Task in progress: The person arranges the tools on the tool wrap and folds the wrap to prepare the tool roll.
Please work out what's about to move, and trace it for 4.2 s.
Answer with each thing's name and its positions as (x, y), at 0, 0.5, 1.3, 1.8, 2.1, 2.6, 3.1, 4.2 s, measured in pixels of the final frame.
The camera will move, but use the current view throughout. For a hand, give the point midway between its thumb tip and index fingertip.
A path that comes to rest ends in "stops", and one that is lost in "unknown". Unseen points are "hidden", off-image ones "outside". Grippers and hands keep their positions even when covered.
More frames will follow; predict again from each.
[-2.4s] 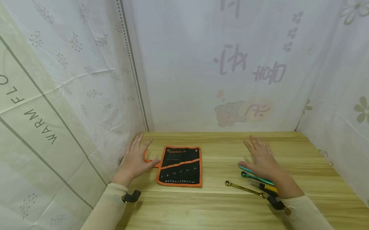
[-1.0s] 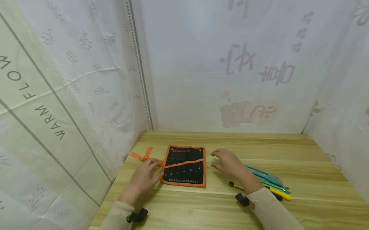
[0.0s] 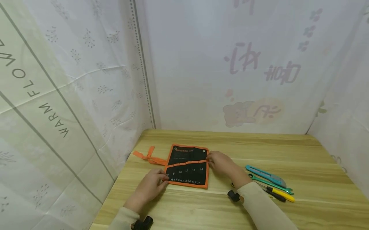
left hand: (164, 183) (164, 178) (166, 168) (167, 168) (174, 177) (177, 183) (175, 180) (174, 176)
right hand: (202, 163) (205, 169) (205, 180) (204, 168) (205, 165) (208, 168) (207, 179) (205, 185)

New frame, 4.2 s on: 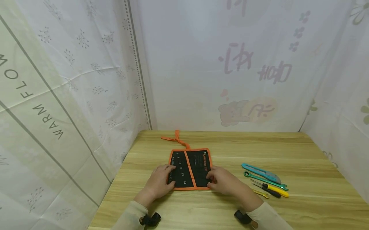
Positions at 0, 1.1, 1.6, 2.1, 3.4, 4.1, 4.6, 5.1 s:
blue utility knife: (261, 173) (261, 173) (261, 173) (261, 173) (262, 173) (256, 170) (247, 170) (241, 171)
left hand: (171, 175) (186, 187) (187, 188) (191, 188) stops
right hand: (203, 184) (237, 172) (254, 170) (267, 173) (264, 177) (256, 173) (247, 173) (242, 173)

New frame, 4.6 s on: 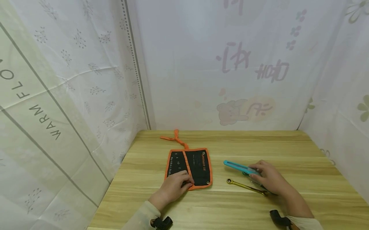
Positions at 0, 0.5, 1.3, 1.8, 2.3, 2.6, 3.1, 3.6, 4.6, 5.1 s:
blue utility knife: (244, 169) (238, 169) (227, 174) (222, 177) (219, 179) (215, 181) (212, 181) (208, 182) (200, 183) (198, 184)
right hand: (246, 172) (240, 173) (229, 176) (225, 177) (221, 180) (217, 181) (212, 182) (209, 183) (199, 185) (194, 186)

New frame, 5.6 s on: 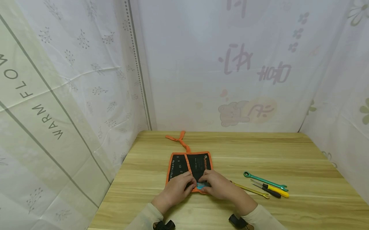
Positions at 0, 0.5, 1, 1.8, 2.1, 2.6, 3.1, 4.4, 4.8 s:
right hand: (194, 188) (195, 188) (195, 188) (210, 181) (215, 180) (222, 176) (236, 174) (262, 179) (264, 183)

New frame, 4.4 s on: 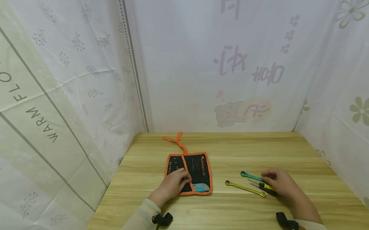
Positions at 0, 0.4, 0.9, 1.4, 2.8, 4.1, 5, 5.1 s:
green ratchet wrench: (260, 180) (260, 180) (261, 180) (262, 180) (255, 174) (234, 171) (219, 175) (218, 175)
right hand: (258, 178) (261, 182) (263, 183) (263, 183) (254, 177) (233, 175) (219, 177) (218, 178)

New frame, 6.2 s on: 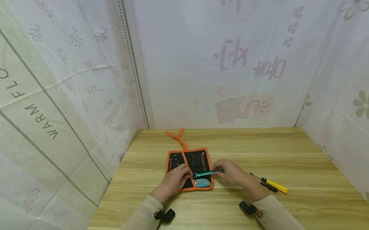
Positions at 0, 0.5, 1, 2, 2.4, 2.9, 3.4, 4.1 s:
green ratchet wrench: (208, 173) (205, 173) (203, 174) (204, 173) (201, 174) (198, 174) stops
right hand: (208, 175) (203, 174) (201, 175) (212, 175) (208, 174) (202, 175) (197, 176) (197, 178)

